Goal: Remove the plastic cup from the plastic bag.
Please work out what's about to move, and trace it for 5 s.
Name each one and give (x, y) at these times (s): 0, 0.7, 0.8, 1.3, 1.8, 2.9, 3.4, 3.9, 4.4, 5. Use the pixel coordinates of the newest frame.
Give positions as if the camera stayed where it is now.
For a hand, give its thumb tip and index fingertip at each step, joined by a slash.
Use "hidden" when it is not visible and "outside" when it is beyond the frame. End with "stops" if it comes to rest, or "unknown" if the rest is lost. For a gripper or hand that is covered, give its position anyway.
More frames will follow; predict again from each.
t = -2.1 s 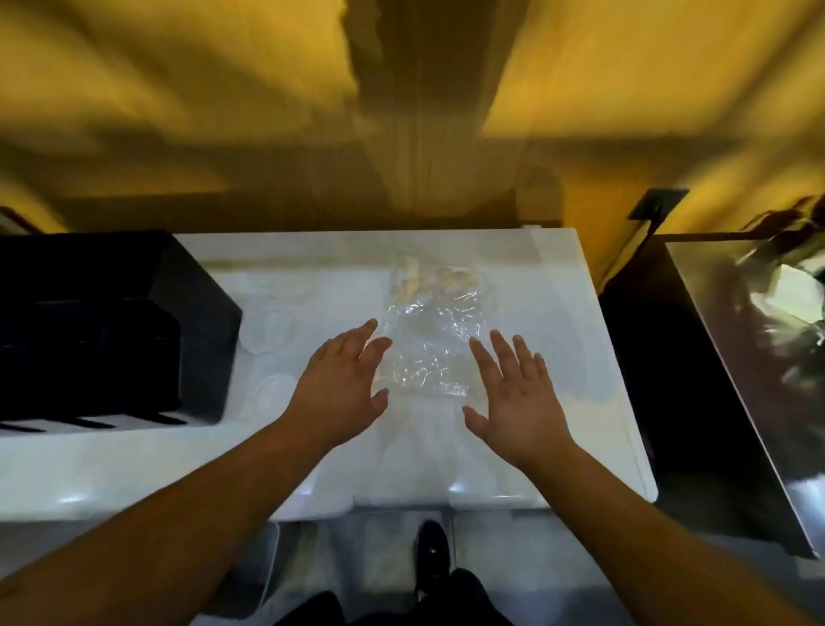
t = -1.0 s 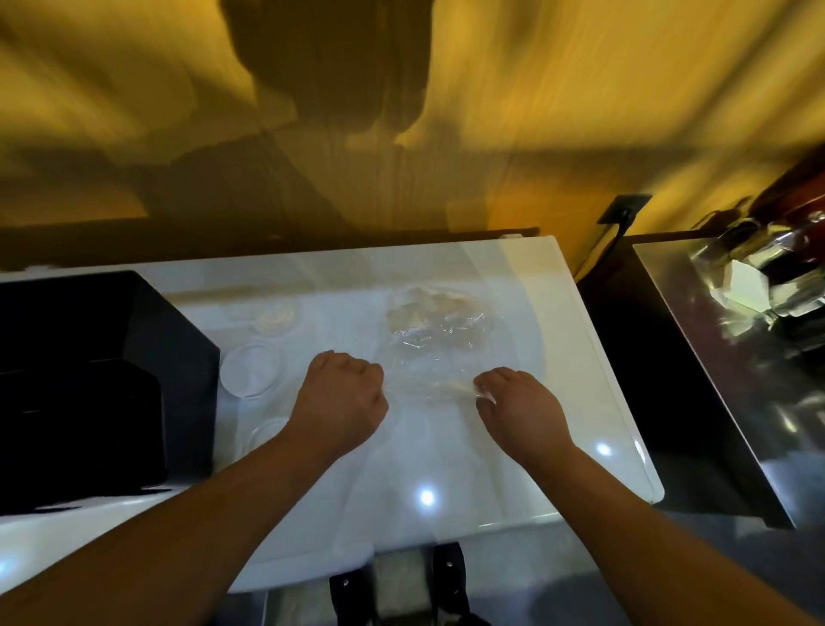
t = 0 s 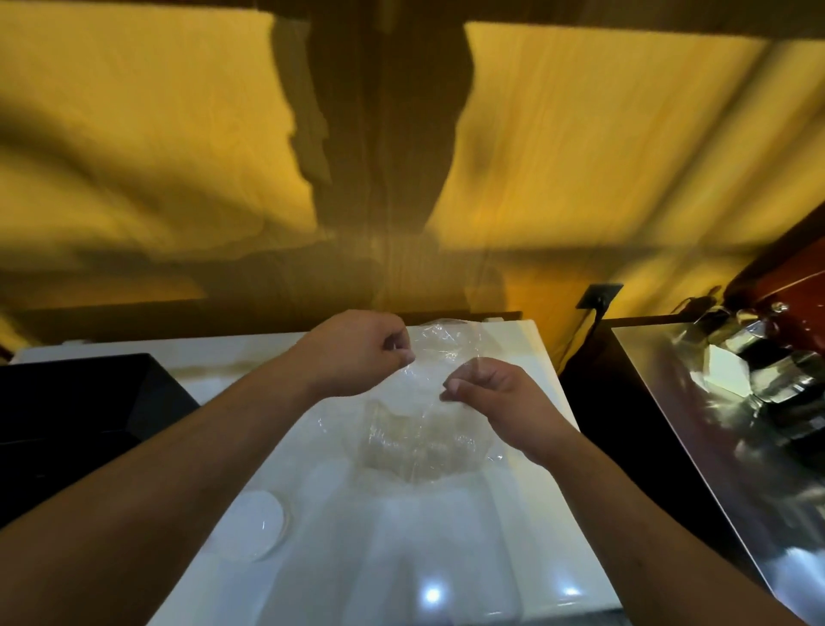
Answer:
clear plastic bag: (425, 407) (448, 414) (449, 417) (451, 412) (437, 390) (439, 399) (442, 402) (446, 407) (435, 403) (405, 404)
stack of clear plastic lids: (419, 445) (444, 448) (446, 449) (450, 444) (435, 427) (436, 426) (438, 441) (441, 439) (429, 438) (396, 443)
left hand: (411, 351)/(400, 348) (444, 363)/(426, 350) (449, 367)/(432, 350) (452, 354)/(442, 353) (398, 315)/(394, 330) (417, 339)/(397, 319) (393, 343)/(389, 351) (408, 342)/(411, 339) (402, 326)/(396, 342) (405, 343)/(414, 368)
right hand: (444, 379)/(442, 385) (447, 374)/(430, 375) (449, 376)/(428, 375) (451, 337)/(441, 370) (468, 365)/(458, 382) (456, 361)/(447, 358) (474, 363)/(467, 365) (480, 374)/(475, 386) (480, 370)/(482, 385) (404, 409)/(421, 406)

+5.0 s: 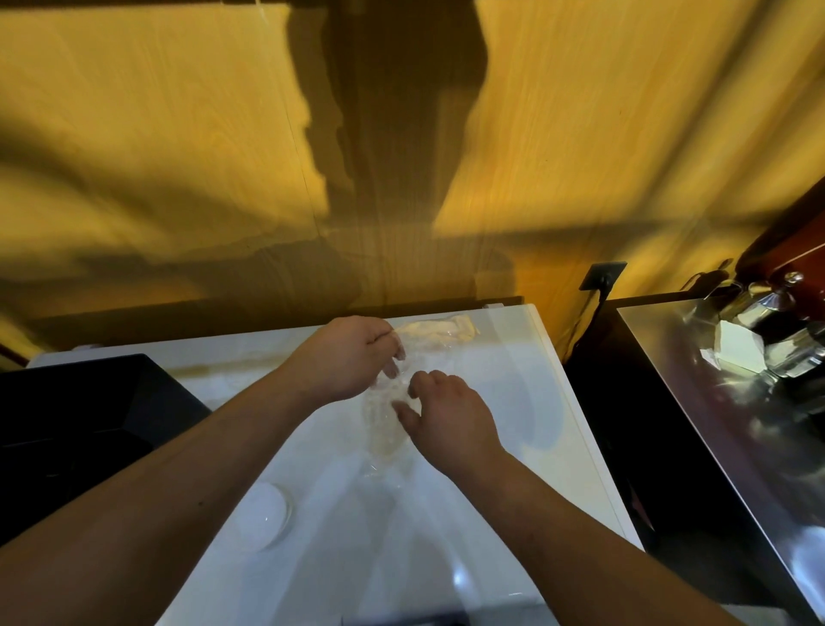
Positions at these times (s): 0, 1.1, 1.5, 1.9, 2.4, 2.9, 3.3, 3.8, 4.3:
clear plastic bag: (397, 394) (412, 373) (424, 367) (436, 370) (439, 353) (442, 368) (437, 379) (427, 398) (420, 405)
stack of clear plastic lids: (389, 432) (411, 436) (425, 420) (432, 421) (435, 435) (432, 444) (432, 449) stops
left hand: (389, 332)/(401, 356) (393, 311)/(392, 303) (394, 317)/(392, 297) (408, 315)/(408, 294) (412, 327)/(417, 304) (388, 353)/(400, 330) (388, 367)/(399, 343) (385, 376)/(400, 355) (322, 348)/(383, 362)
right hand: (394, 398)/(414, 394) (413, 346)/(433, 377) (468, 328)/(478, 350) (451, 316)/(465, 323) (421, 399)/(423, 380) (420, 439)/(418, 386) (418, 436)/(417, 380) (410, 448)/(411, 377) (412, 450)/(410, 413)

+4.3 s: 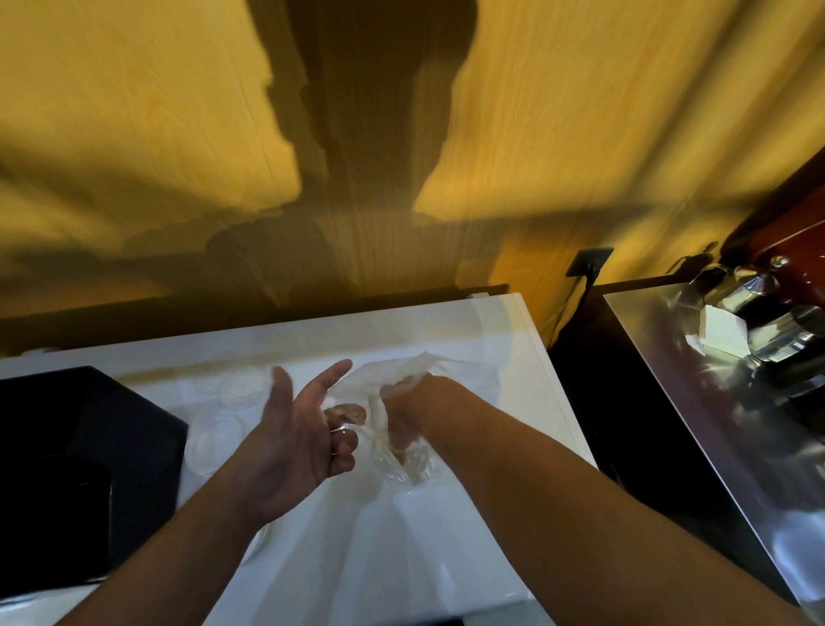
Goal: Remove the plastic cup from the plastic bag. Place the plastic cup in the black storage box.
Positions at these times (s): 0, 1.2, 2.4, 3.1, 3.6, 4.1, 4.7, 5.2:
clear plastic bag: (402, 410) (395, 447) (389, 415) (383, 357) (370, 352) (414, 346) stops
stack of clear plastic lids: (410, 454) (394, 472) (406, 417) (479, 286) (434, 346) (359, 386) (266, 405) (271, 408)
left hand: (288, 360)/(359, 368) (380, 457)/(391, 464) (375, 431)/(386, 431) (326, 389)/(327, 394) (316, 372)/(318, 383) (304, 352)/(321, 361) (245, 388)/(262, 358) (239, 393)/(257, 359)
right hand: (395, 455)/(392, 415) (377, 460)/(378, 425) (391, 429)/(375, 387) (471, 292)/(470, 244) (433, 340)/(441, 319) (354, 377)/(353, 358) (245, 396)/(258, 374) (273, 385)/(269, 378)

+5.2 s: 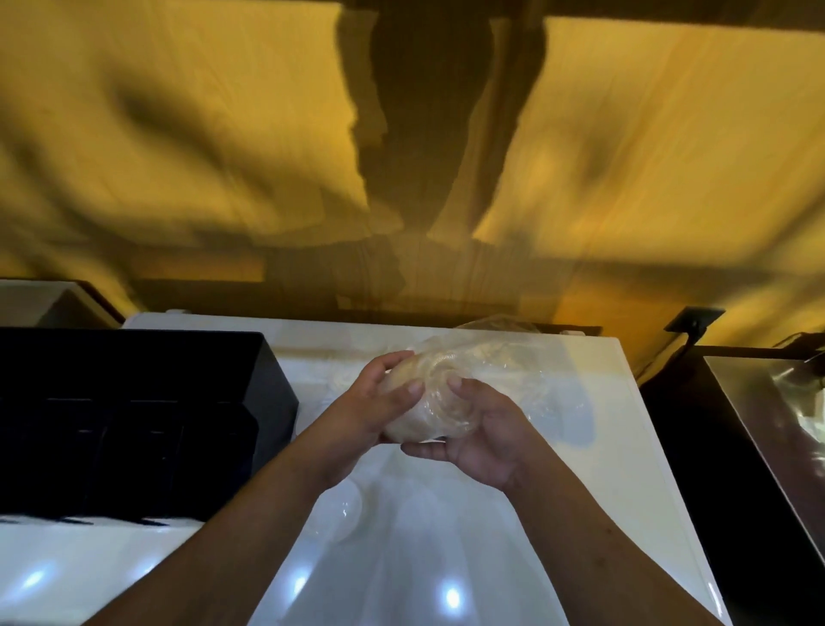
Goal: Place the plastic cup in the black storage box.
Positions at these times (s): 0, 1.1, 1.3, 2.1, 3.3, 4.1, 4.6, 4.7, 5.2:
stack of clear plastic lids: (428, 400) (68, 446) outside outside outside outside outside outside outside
left hand: (422, 380)/(414, 353) (25, 479)/(57, 398) outside outside outside outside outside outside outside
right hand: (438, 380)/(416, 373) (106, 414)/(134, 385) (20, 434)/(45, 394) (40, 428)/(45, 423) outside outside outside outside outside

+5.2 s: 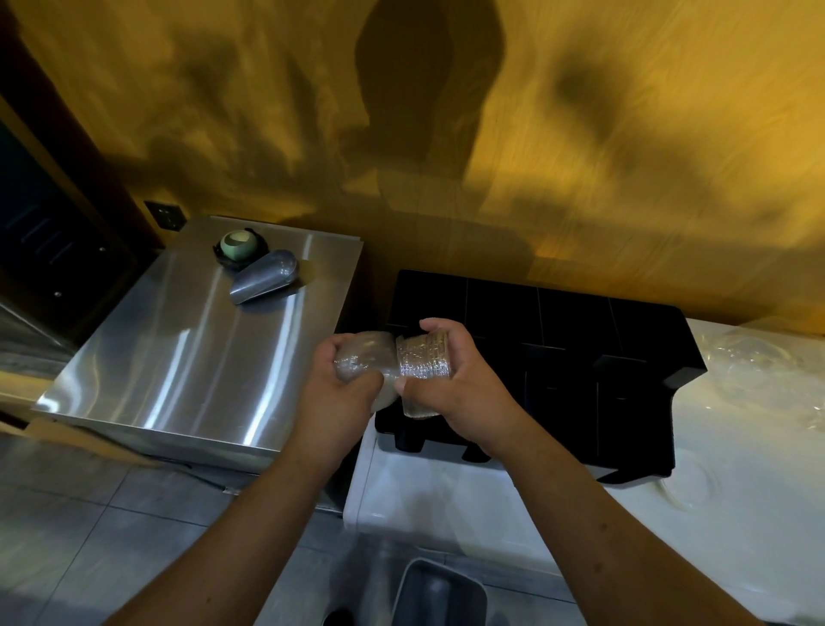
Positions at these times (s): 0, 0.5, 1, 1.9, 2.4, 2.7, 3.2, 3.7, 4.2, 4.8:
stack of clear plastic lids: (366, 364) (343, 362) (337, 360) (369, 363) (412, 362) (440, 374) (441, 376) (442, 369) (429, 356) (421, 385)
smaller stack of clear plastic lids: (424, 368) (396, 402) (390, 400) (399, 409) (413, 421) stops
left hand: (375, 381)/(365, 342) (351, 374)/(338, 337) (342, 371)/(333, 331) (374, 374)/(370, 332) (412, 376)/(410, 322) (440, 404)/(442, 326) (454, 429)/(450, 354) (446, 416)/(458, 353) (420, 346)/(410, 332) (416, 389)/(396, 355)
right hand: (398, 386)/(419, 324) (392, 438)/(394, 357) (402, 433)/(395, 356) (407, 425)/(413, 407) (455, 339)/(423, 368) (459, 320)/(410, 339) (446, 351)/(415, 339) (440, 343)/(419, 330) (433, 347)/(412, 335) (426, 386)/(439, 350)

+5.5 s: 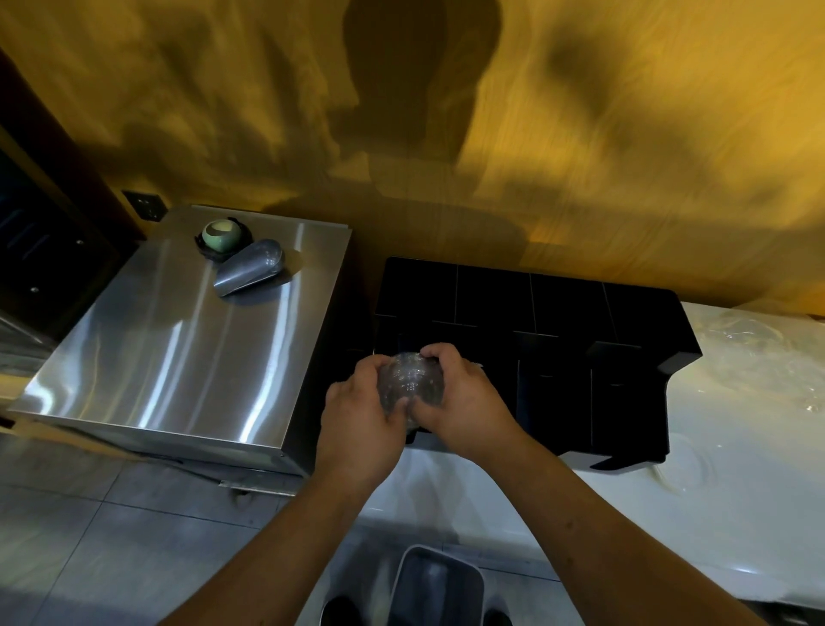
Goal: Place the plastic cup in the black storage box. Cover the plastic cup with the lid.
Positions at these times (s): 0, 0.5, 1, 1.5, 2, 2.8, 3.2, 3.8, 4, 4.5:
left hand: (405, 398)/(386, 359) (399, 403)/(381, 368) (401, 412)/(385, 355) (420, 420)/(397, 343) (396, 427)/(387, 391) (425, 442)/(409, 381) (575, 510)/(568, 412) (822, 574)/(783, 465) (824, 558)/(780, 460) (765, 526)/(727, 449)
right hand: (408, 400)/(424, 346) (404, 406)/(415, 355) (403, 387)/(418, 353) (409, 391)/(420, 359) (413, 412)/(422, 392) (430, 431)/(433, 377) (564, 499)/(596, 425) (811, 560)/(824, 482) outside (815, 546)/(794, 468)

